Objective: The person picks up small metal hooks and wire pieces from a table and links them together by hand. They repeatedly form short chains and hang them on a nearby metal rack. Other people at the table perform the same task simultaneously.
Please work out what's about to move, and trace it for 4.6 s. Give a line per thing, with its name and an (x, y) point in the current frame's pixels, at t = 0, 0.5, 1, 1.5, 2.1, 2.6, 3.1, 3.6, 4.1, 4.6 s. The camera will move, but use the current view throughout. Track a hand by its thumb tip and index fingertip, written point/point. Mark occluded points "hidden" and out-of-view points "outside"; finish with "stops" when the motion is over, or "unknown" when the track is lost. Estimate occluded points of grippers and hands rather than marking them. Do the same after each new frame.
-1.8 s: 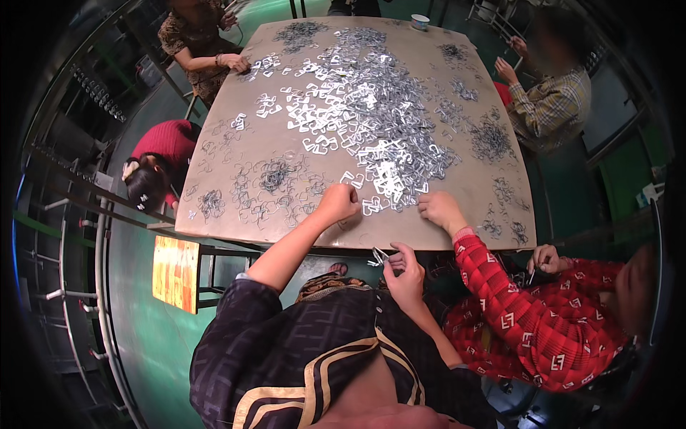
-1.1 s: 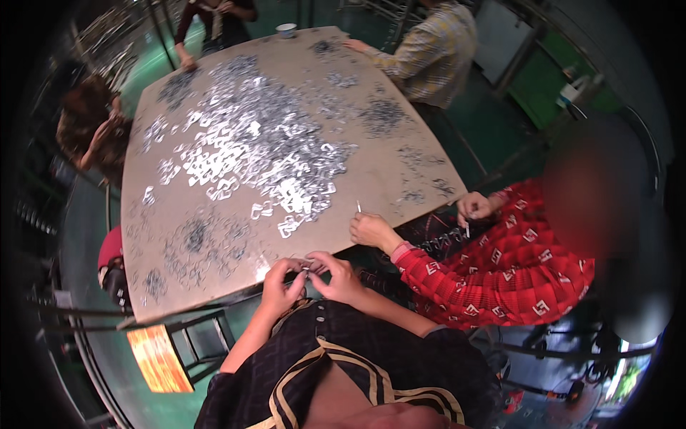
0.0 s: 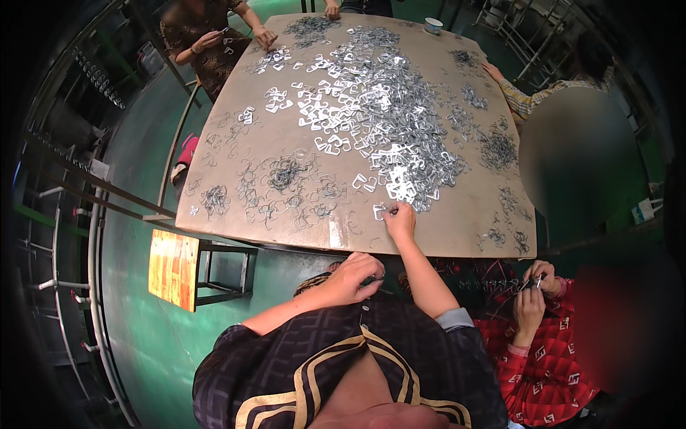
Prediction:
long chain of metal hooks: (374, 281) (369, 262) (370, 260) (374, 265) (370, 261) (363, 262) (357, 260) (366, 253) (366, 257) (368, 260)
flat silver metal hook: (392, 209) (376, 246) (370, 257) hidden hidden hidden hidden hidden hidden hidden
flat silver metal hook: (378, 211) (378, 211) (378, 211) (378, 211) (378, 211) (378, 211) (375, 219) (369, 243) (370, 250) hidden
left hand: (378, 284)/(377, 278) (370, 270)/(369, 263) (354, 260)/(358, 255) (347, 206)/(343, 205) (366, 261)/(367, 260) (363, 267)/(362, 263) (359, 266)/(358, 262) (366, 261)/(364, 256) (332, 199)/(331, 194) (324, 177)/(324, 173)
right hand: (383, 214)/(391, 210) (380, 254)/(380, 250) (378, 264)/(381, 262) (385, 268)/(390, 266) (373, 267)/(377, 264) (380, 222)/(386, 206) (378, 218)/(380, 213) (377, 250)/(380, 246) (379, 260)/(383, 256) (383, 264)/(385, 260)

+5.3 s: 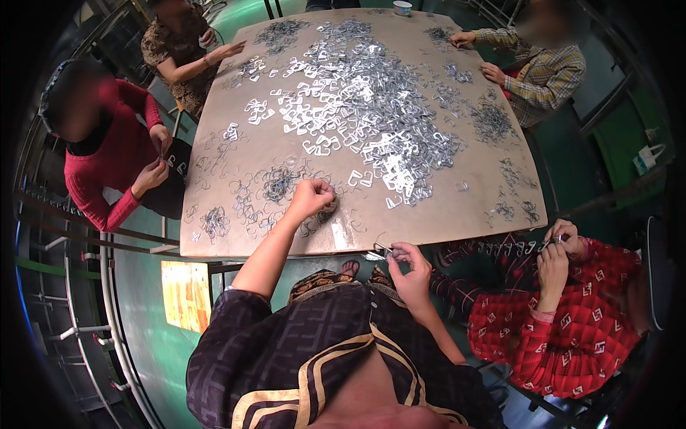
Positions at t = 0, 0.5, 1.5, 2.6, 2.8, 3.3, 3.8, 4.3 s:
long chain of metal hooks: (381, 254) (384, 253) (382, 262) (383, 251) (382, 252) (387, 248) (395, 252) (406, 253)
flat silver metal hook: (391, 202) (391, 202) (391, 201) (388, 237) (390, 238) (390, 240) (406, 246) (420, 245)
thin bent wire piece: (330, 204) (385, 243) hidden hidden hidden hidden hidden hidden
left hand: (330, 196)/(331, 196) (380, 252)/(380, 246) (386, 268)/(387, 263) (390, 257)/(387, 253) (390, 257)/(389, 252) (379, 243)/(381, 238) (318, 180)/(315, 183) (324, 183)/(322, 184)
right hand: (390, 258)/(394, 246) (389, 258)/(400, 243) (391, 211)/(390, 199) (398, 237)/(397, 230) (400, 237)/(400, 229) (400, 249)/(403, 232) (411, 255)/(416, 241) (424, 255)/(437, 237)

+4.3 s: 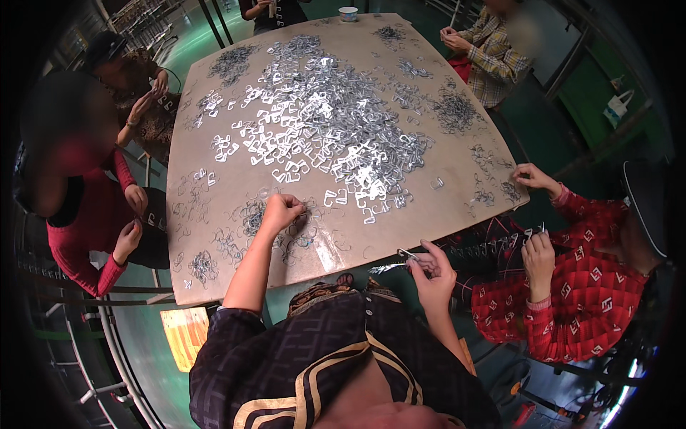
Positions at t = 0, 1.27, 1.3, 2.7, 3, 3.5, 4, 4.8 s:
long chain of metal hooks: (394, 263) (449, 287) (451, 288) outside outside outside outside outside
left hand: (301, 208)/(299, 208) (490, 297)/(499, 289) (491, 293)/(501, 285) (418, 235)/(417, 233) (415, 234)/(416, 232) (413, 233)/(416, 230) (412, 231)/(414, 227) (407, 228)/(413, 223)
right hand: (412, 261)/(421, 242) (496, 309)/(505, 305) (500, 310)/(508, 307) unknown

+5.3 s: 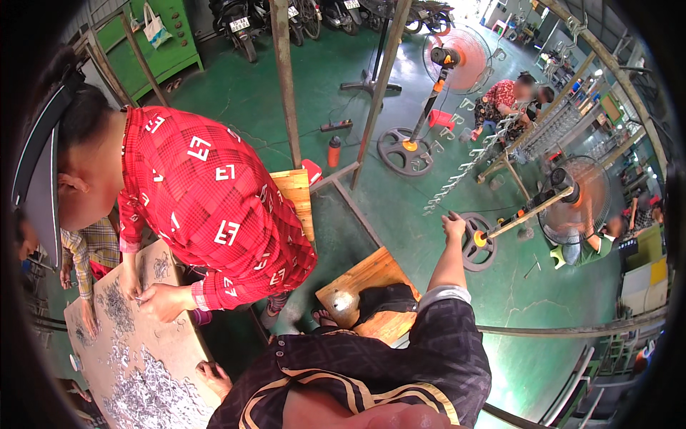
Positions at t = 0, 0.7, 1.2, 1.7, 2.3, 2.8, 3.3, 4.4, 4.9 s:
short chain of metal hooks: hidden hidden hidden hidden (423, 218) (348, 273) (260, 369) (249, 416) (240, 414)
flat silver metal hook: hidden hidden hidden hidden hidden hidden hidden (214, 388) (233, 413)
left hand: (215, 367)/(207, 362) (211, 369)/(207, 365) (212, 369)/(204, 360) (215, 366)/(207, 364) (215, 367)/(211, 368) (221, 361)/(219, 360) (264, 375)/(254, 371) (255, 416)/(251, 417) (246, 416)/(243, 418)
right hand: (441, 218)/(449, 212) (421, 218)/(427, 215) (428, 219)/(433, 219) (431, 224)/(435, 223) (423, 221)/(428, 221) (351, 275)/(355, 270) (267, 362)/(264, 358) (210, 382)/(202, 379) (232, 410)/(229, 407)

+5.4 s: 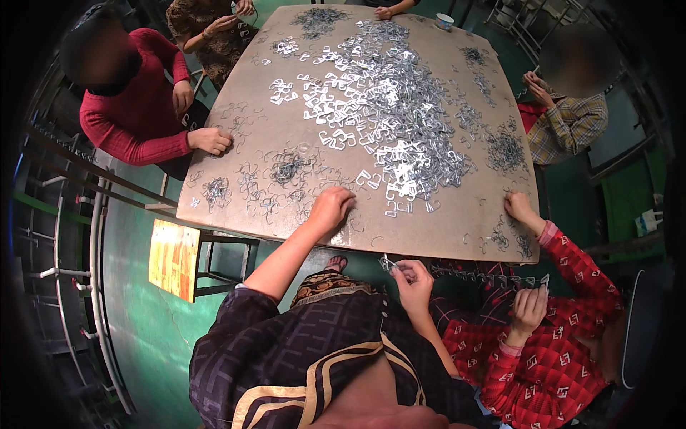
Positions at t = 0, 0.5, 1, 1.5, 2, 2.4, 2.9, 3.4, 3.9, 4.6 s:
short chain of metal hooks: (389, 265) (390, 270) (389, 267) (390, 268) (392, 268) (396, 263) (399, 260) (398, 267) (387, 271) (410, 263)
flat silver metal hook: hidden hidden hidden hidden hidden hidden hidden hidden (408, 200) (416, 248)
thin bent wire piece: hidden hidden hidden hidden hidden (369, 217) (399, 256) hidden hidden hidden
left hand: (352, 200)/(353, 197) (350, 210)/(352, 208) (345, 193)/(342, 191) (342, 193)/(342, 191) (351, 207)/(347, 207) (369, 216)/(369, 215) (394, 264)/(394, 258) (392, 274)/(390, 269) (384, 274)/(382, 269) (405, 269)/(405, 266)
right hand: (396, 269)/(398, 265) (398, 275)/(400, 272) (394, 274)/(397, 270) (396, 273)/(398, 269) (397, 273)/(398, 267) (400, 267)/(408, 253) (402, 267)/(413, 251) (410, 270)/(418, 258) (398, 213)/(396, 204) (421, 255)/(421, 242)

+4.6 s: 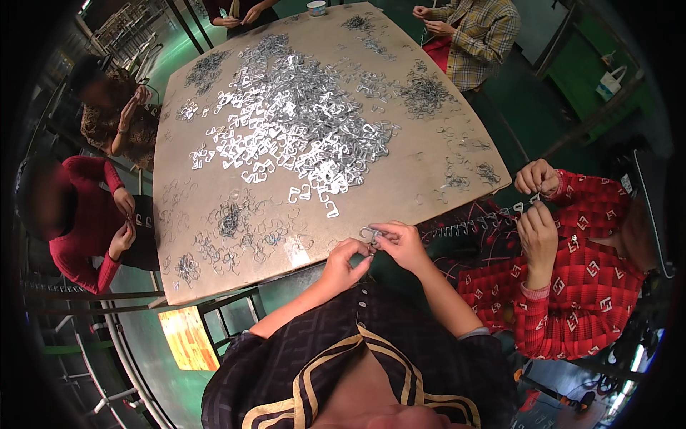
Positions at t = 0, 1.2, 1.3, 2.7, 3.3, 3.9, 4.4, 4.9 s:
short chain of metal hooks: (370, 251) (384, 275) (384, 275) (360, 274) (352, 259) (355, 270) (356, 273) (359, 259)
flat silver metal hook: (369, 234) (385, 269) (387, 270) (359, 268) hidden hidden hidden hidden
flat silver metal hook: hidden hidden hidden hidden hidden hidden (362, 201) (365, 247)
left hand: (368, 259)/(365, 256) (365, 208)/(363, 190) (351, 179)/(350, 167) (289, 208)/(289, 208) (341, 261)/(340, 258) (354, 274)/(351, 269) (356, 276)/(355, 272) (363, 265)/(359, 262)
right hand: (377, 238)/(370, 227) (396, 278)/(393, 268) (396, 279)/(393, 268) (371, 275)/(366, 267) (361, 262)/(361, 241) (371, 239)/(369, 222) (362, 205)/(364, 196) (373, 250)/(373, 247)

